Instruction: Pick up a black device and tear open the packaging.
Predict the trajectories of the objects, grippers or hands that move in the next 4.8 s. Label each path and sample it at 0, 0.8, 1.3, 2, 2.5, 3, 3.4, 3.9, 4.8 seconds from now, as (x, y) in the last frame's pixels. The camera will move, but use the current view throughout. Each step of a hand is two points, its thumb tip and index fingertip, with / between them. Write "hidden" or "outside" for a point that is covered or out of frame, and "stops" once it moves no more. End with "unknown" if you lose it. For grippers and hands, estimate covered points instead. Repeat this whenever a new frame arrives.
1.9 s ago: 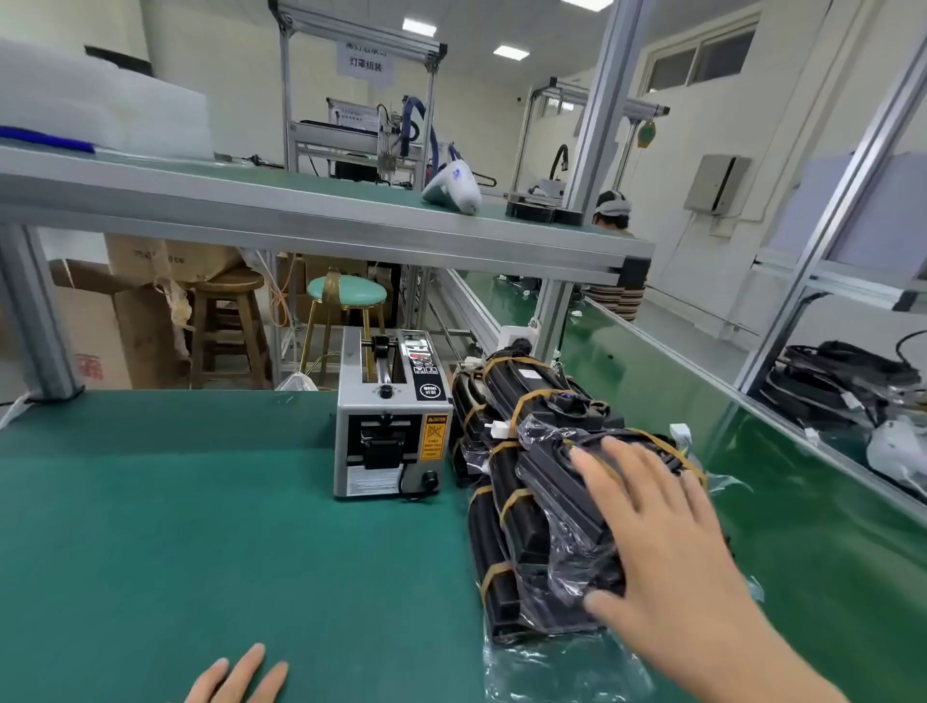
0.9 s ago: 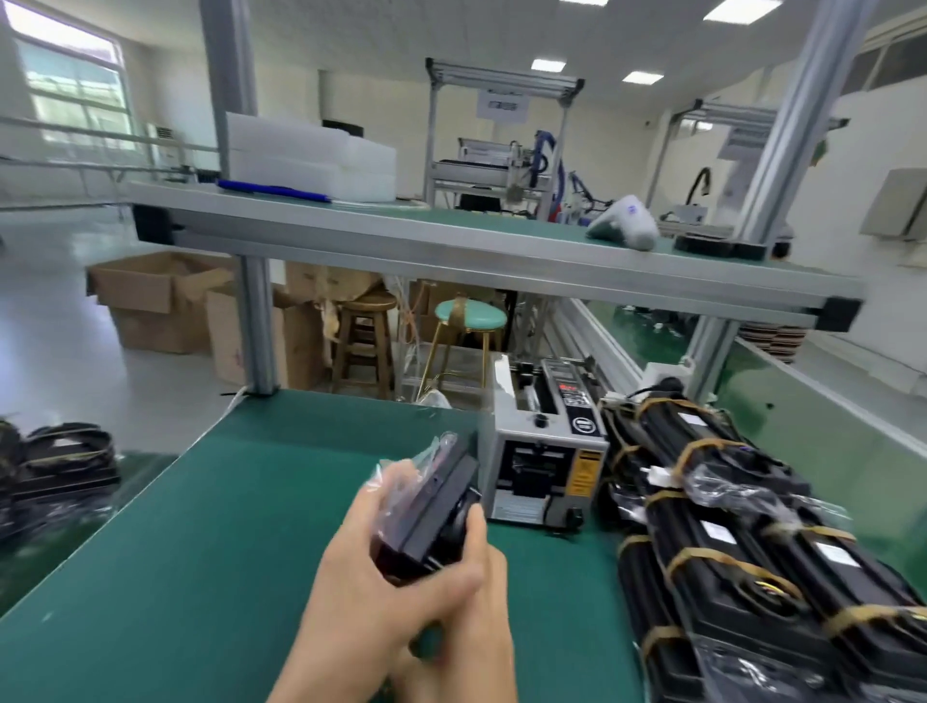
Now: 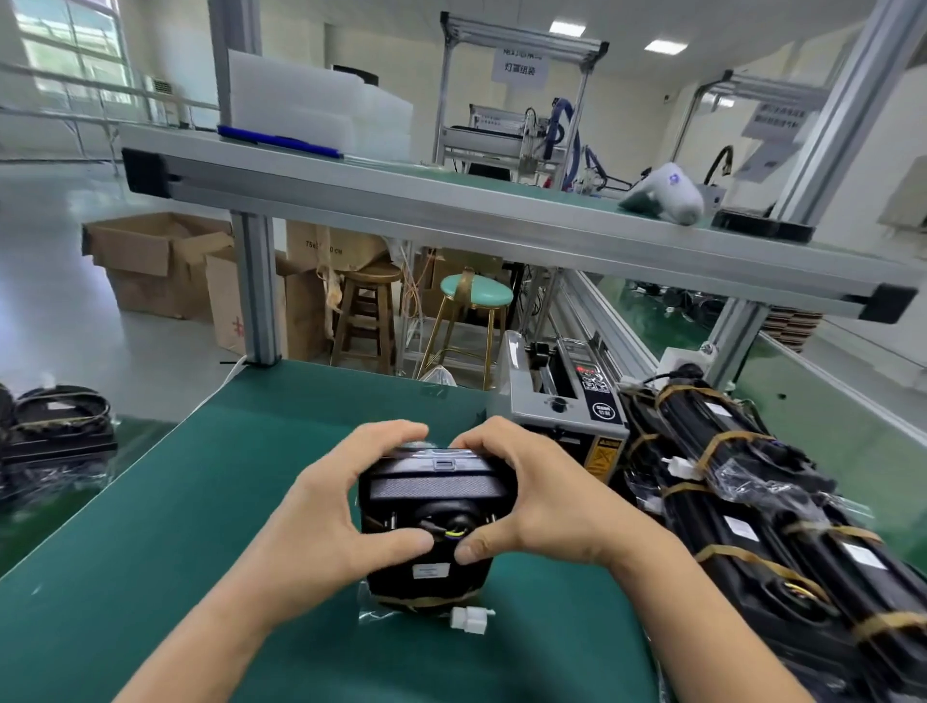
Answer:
black tail lamp with rubber bands and plastic wrap: (432, 529) (419, 492) (454, 468) (444, 484) (425, 524) (437, 513) (440, 488) (416, 468) (427, 538)
left hand: (428, 548)/(432, 428) (392, 476)/(382, 425) (359, 478)/(347, 453) (459, 516)/(435, 433) (440, 546)/(438, 447) (479, 479)/(439, 437) (466, 521)/(451, 442) (428, 495)/(415, 421) (435, 558)/(459, 474)
right hand: (460, 556)/(445, 457) (462, 531)/(506, 410) (478, 521)/(482, 501) (460, 467)/(450, 474) (471, 474)/(464, 482) (471, 521)/(450, 514) (422, 551)/(453, 457) (450, 460)/(431, 402) (493, 484)/(485, 500)

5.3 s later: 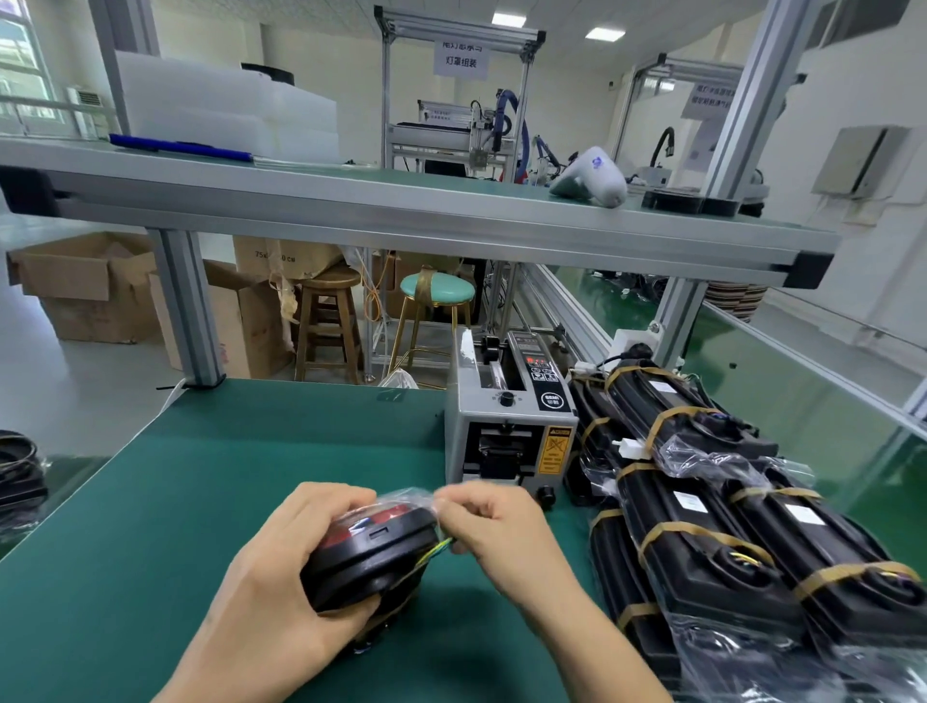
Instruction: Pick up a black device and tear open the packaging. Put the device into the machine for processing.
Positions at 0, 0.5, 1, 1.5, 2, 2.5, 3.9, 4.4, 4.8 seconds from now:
black tail lamp with rubber bands and plastic wrap: (369, 562) (354, 545) (364, 542) (355, 533) (367, 539) (364, 541) (372, 556) (360, 553) (364, 572)
small black tape piece: hidden hidden hidden (506, 428) (396, 506) (387, 518) hidden hidden hidden
left hand: (374, 599)/(386, 509) (356, 552)/(357, 497) (352, 569)/(365, 495) (360, 561)/(359, 491) (353, 578)/(366, 502) (356, 581)/(365, 503) (364, 576)/(375, 507) (344, 584)/(313, 491) (310, 538)/(268, 465)
right hand: (433, 509)/(432, 533) (493, 486)/(490, 519) (513, 438)/(505, 457) (497, 431)/(505, 449) (396, 512)/(388, 541) (390, 521)/(388, 542) (383, 551)/(410, 486) (389, 603)/(400, 477) (396, 578)/(382, 498)

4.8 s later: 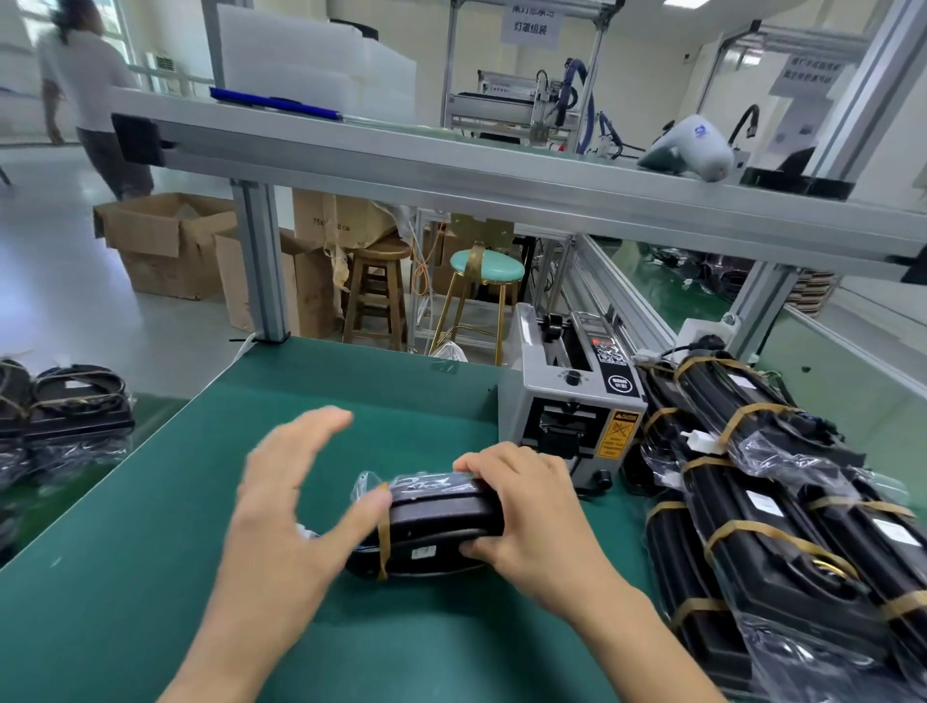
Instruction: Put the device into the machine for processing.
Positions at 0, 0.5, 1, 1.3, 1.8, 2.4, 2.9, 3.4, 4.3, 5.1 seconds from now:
black tail lamp with rubber bands and plastic wrap: (427, 529) (419, 537) (418, 542) (426, 531) (420, 504) (417, 502) (421, 504) (417, 493) stops
left hand: (389, 488)/(352, 415) (378, 492)/(386, 496) (422, 509)/(405, 485) (399, 565)/(424, 479) (396, 574)/(405, 486) (405, 564)/(403, 488) (408, 566)/(409, 489) (396, 537)/(405, 481) (411, 540)/(400, 477) (408, 545)/(400, 479)
right hand: (457, 539)/(448, 461) (431, 494)/(425, 489) (417, 462)/(426, 476) (418, 451)/(421, 469) (587, 442)/(574, 443) (570, 424)/(569, 422) (464, 484)/(463, 500) (387, 535)/(389, 548) (379, 561)/(400, 563) (406, 510)/(398, 516)

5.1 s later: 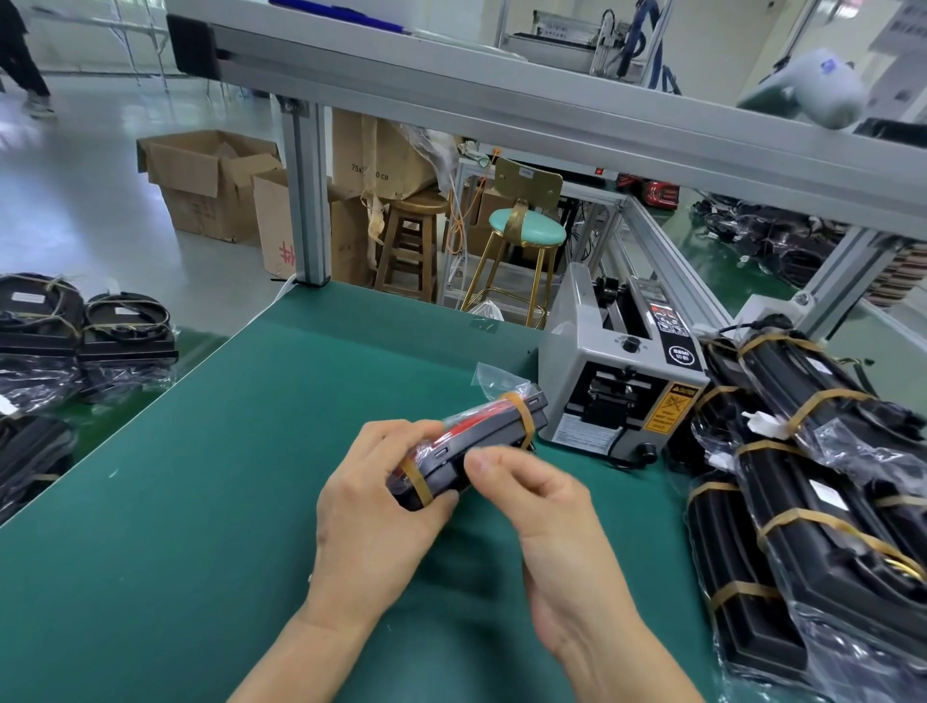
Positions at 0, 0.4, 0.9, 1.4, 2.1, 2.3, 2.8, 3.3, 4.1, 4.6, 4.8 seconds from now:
left hand: (452, 496)/(451, 429) (458, 495)/(456, 432) (460, 494)/(461, 436) (461, 494)/(461, 433) (461, 495)/(460, 433) (458, 493)/(459, 434) (455, 495)/(461, 436) (452, 488)/(446, 433) (474, 478)/(477, 424) stops
right hand: (459, 461)/(451, 466) (450, 444)/(448, 441) (443, 454)/(440, 454) (447, 453)/(444, 457) (442, 456)/(440, 472) (440, 455)/(442, 468) (437, 464)/(488, 430) (496, 448)/(511, 426) (615, 393)/(618, 406) (624, 417)/(613, 423) (602, 471)/(598, 487)

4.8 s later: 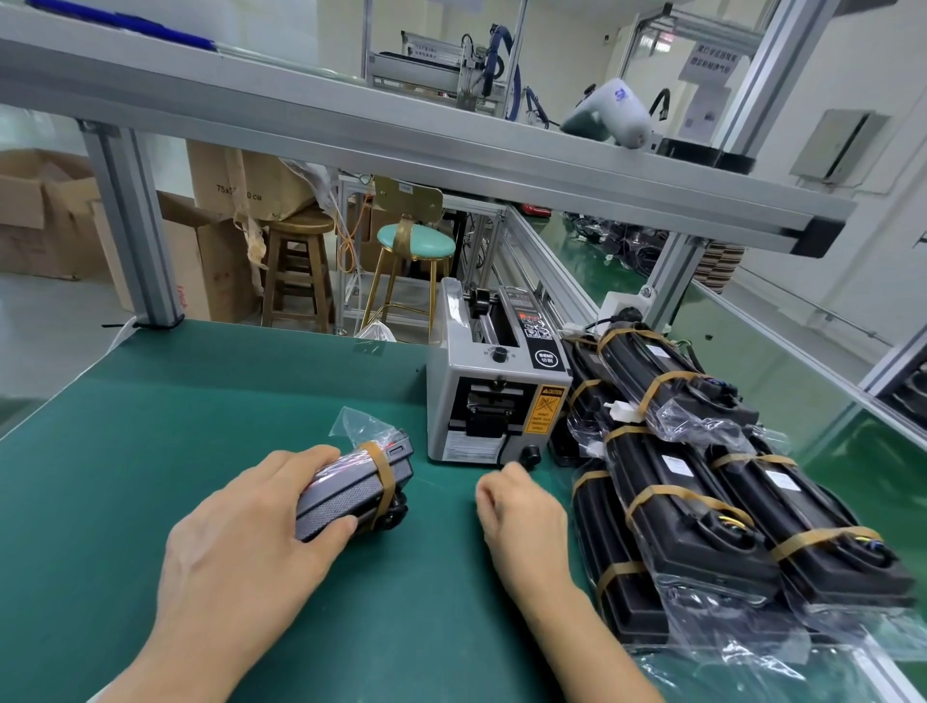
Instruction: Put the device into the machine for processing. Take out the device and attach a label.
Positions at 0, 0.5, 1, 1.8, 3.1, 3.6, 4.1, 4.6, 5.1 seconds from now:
left hand: (347, 518)/(343, 458) (344, 527)/(342, 466) (344, 537)/(340, 472) (344, 525)/(342, 468) (342, 534)/(338, 469) (342, 533)/(341, 470) (342, 540)/(346, 472) (347, 527)/(345, 461) (346, 528)/(345, 466)
right hand: (489, 482)/(488, 499) (508, 427)/(498, 430) (506, 418)/(507, 432) (518, 466)/(508, 475) (493, 408)/(503, 407) (506, 418)/(505, 419) (500, 400)/(499, 400) (490, 435)/(482, 434) (489, 499)/(486, 501)

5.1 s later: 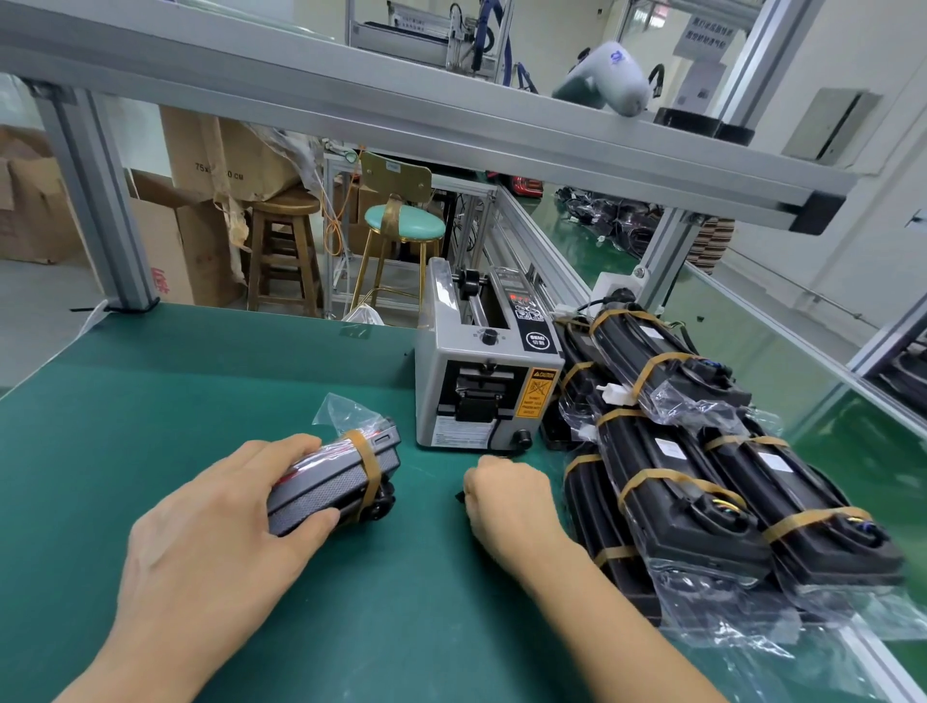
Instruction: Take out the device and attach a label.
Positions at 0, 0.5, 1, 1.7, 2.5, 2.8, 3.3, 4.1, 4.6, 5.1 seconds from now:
black tail lamp with rubber bands and plastic wrap: (327, 483) (327, 481) (328, 485) (328, 482) (327, 483) (328, 483) (326, 484) (290, 502) (334, 486) (338, 483)
small black tape piece: hidden hidden hidden (486, 473) (231, 403) stops
small black tape piece: hidden hidden hidden hidden hidden hidden (492, 388) (360, 436) (390, 438) (383, 441)
left hand: (328, 518)/(326, 455) (332, 509)/(330, 450) (330, 513)/(325, 454) (327, 514)/(323, 454) (326, 515)/(322, 454) (327, 517)/(323, 456) (330, 518)/(304, 450) (282, 548)/(292, 459) (323, 529)/(351, 436) (338, 504)/(366, 437)
right hand: (479, 485)/(476, 486) (487, 455)/(486, 471) (461, 504)/(471, 518) (498, 464)/(484, 463) (506, 390)/(491, 403) (494, 379)/(494, 387) (494, 392)/(509, 404) (372, 425)/(354, 441) (393, 435)/(387, 440) (385, 443)/(375, 457)

